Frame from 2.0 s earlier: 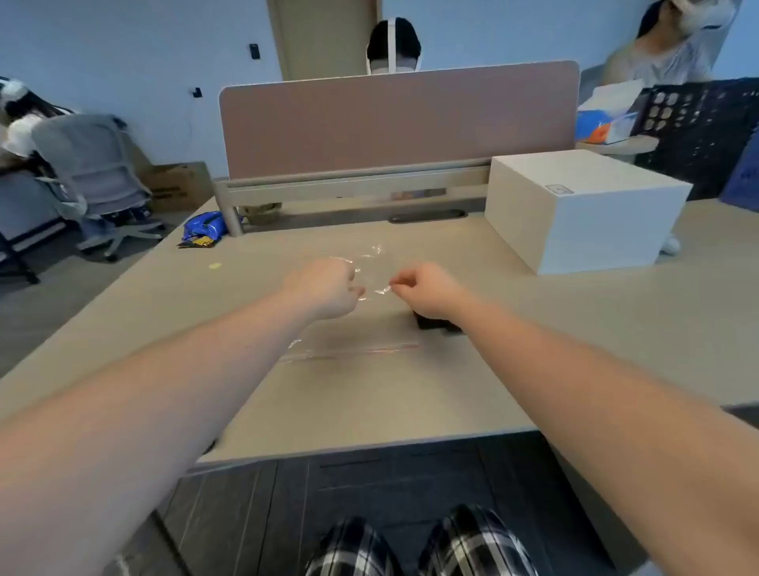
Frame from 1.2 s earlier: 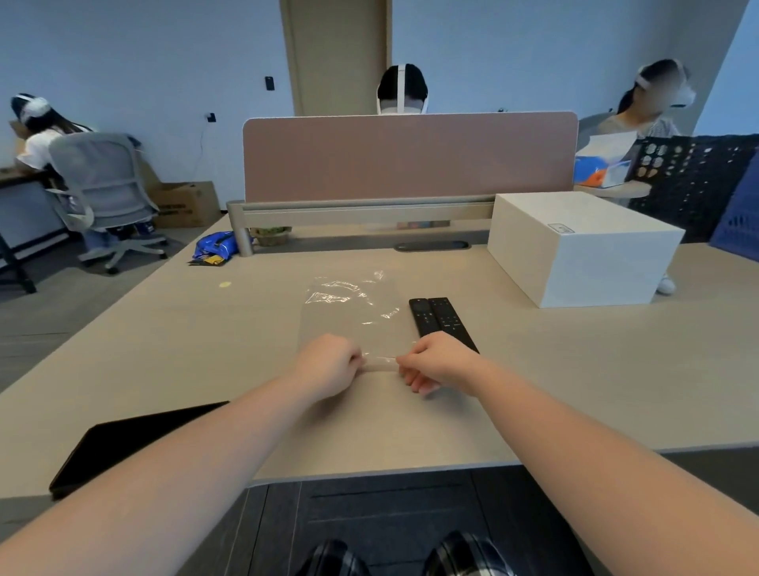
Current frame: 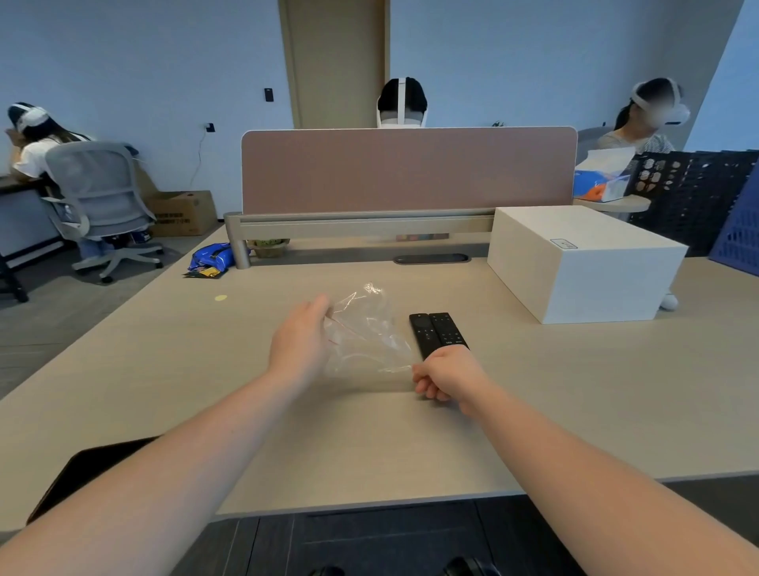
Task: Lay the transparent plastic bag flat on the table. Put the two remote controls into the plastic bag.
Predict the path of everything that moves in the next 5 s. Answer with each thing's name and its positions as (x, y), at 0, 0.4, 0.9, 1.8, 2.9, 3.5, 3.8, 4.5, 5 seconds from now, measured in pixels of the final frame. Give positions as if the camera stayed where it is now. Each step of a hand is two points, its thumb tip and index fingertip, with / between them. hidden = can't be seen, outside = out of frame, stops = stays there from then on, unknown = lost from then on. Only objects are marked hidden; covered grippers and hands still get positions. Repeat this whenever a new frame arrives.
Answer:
transparent plastic zip bag: (365, 336) (373, 332) (365, 333) (352, 332) (384, 327) (382, 330) (383, 341) (384, 340) (380, 333)
black remote control: (427, 338) (427, 338) (427, 338) (422, 265) (367, 342) (358, 331) (363, 339) stops
black remote control: (451, 336) (451, 336) (451, 336) (451, 336) (451, 336) (451, 336) (466, 334) (474, 288) (445, 365)
left hand: (315, 323)/(328, 314) (358, 335)/(342, 304) (323, 327)/(328, 314) (318, 329)/(327, 294) (358, 348)/(385, 315) (348, 348)/(374, 316) (351, 344)/(373, 303) (356, 351)/(370, 292) (359, 347)/(357, 285)
right hand: (419, 373)/(419, 380) (408, 366)/(406, 373) (417, 344)/(429, 369) (436, 284)/(434, 279) (378, 367)/(387, 371) (390, 354)/(377, 351) (461, 339)/(462, 323) (476, 314)/(488, 290) (459, 366)/(452, 344)

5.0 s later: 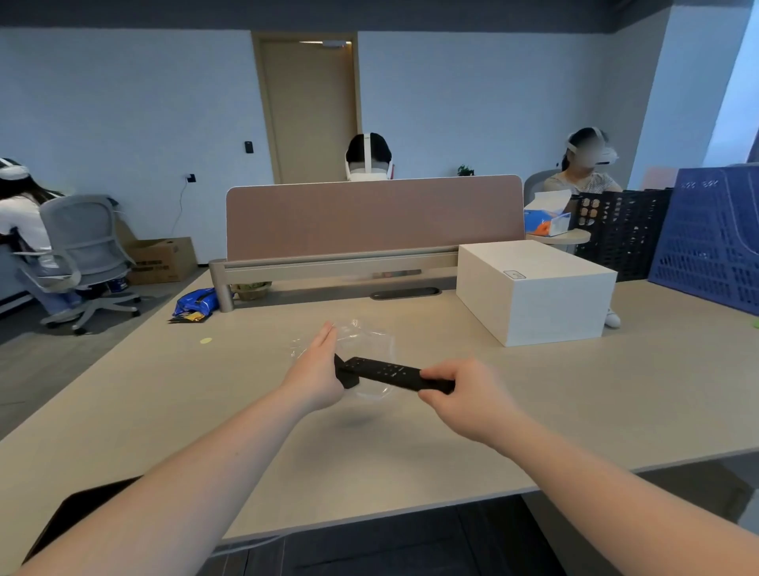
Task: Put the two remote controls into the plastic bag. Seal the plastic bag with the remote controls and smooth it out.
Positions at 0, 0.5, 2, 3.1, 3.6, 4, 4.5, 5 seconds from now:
black remote control: (342, 372) (341, 368) (327, 364) stops
black remote control: (398, 375) (369, 361) (352, 359) stops
left hand: (338, 375)/(334, 320) (329, 380)/(354, 328) (324, 396)/(353, 374) (300, 424)/(302, 418) (314, 403)/(301, 415) (317, 403)/(307, 415) (306, 411)/(307, 422) (309, 412)/(306, 424)
right hand: (423, 385)/(418, 366) (385, 376)/(380, 373) (408, 364)/(398, 351) (348, 396)/(350, 392) (335, 398)/(342, 402) (328, 396)/(338, 401) (337, 427)/(348, 427) (347, 428)/(355, 424)

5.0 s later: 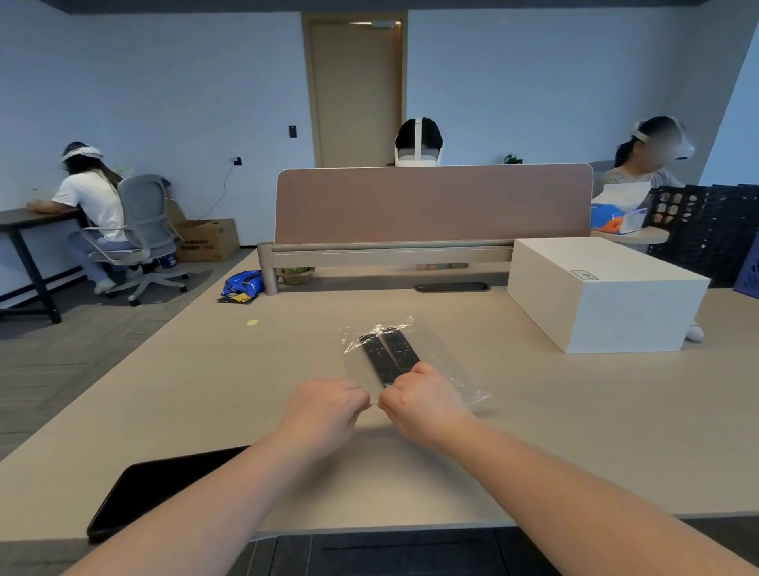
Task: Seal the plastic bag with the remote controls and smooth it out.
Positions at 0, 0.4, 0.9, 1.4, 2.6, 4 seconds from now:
transparent plastic zip bag: (403, 363) (398, 362) (400, 365) (403, 374) (428, 361) (480, 318)
black remote control: (381, 361) (381, 361) (381, 361) (381, 361) (408, 344) (475, 302)
black remote control: (403, 355) (403, 355) (403, 355) (403, 355) (426, 342) (488, 303)
left hand: (359, 408)/(354, 419) (336, 434)/(341, 425) (343, 415)/(342, 418) (368, 422)/(360, 416) (396, 352)/(397, 339) (448, 333)/(438, 324)
right hand: (395, 427)/(405, 424) (458, 440)/(449, 425) (496, 400)/(476, 391) (496, 408)/(486, 408) (471, 352)/(464, 330) (526, 337)/(523, 344)

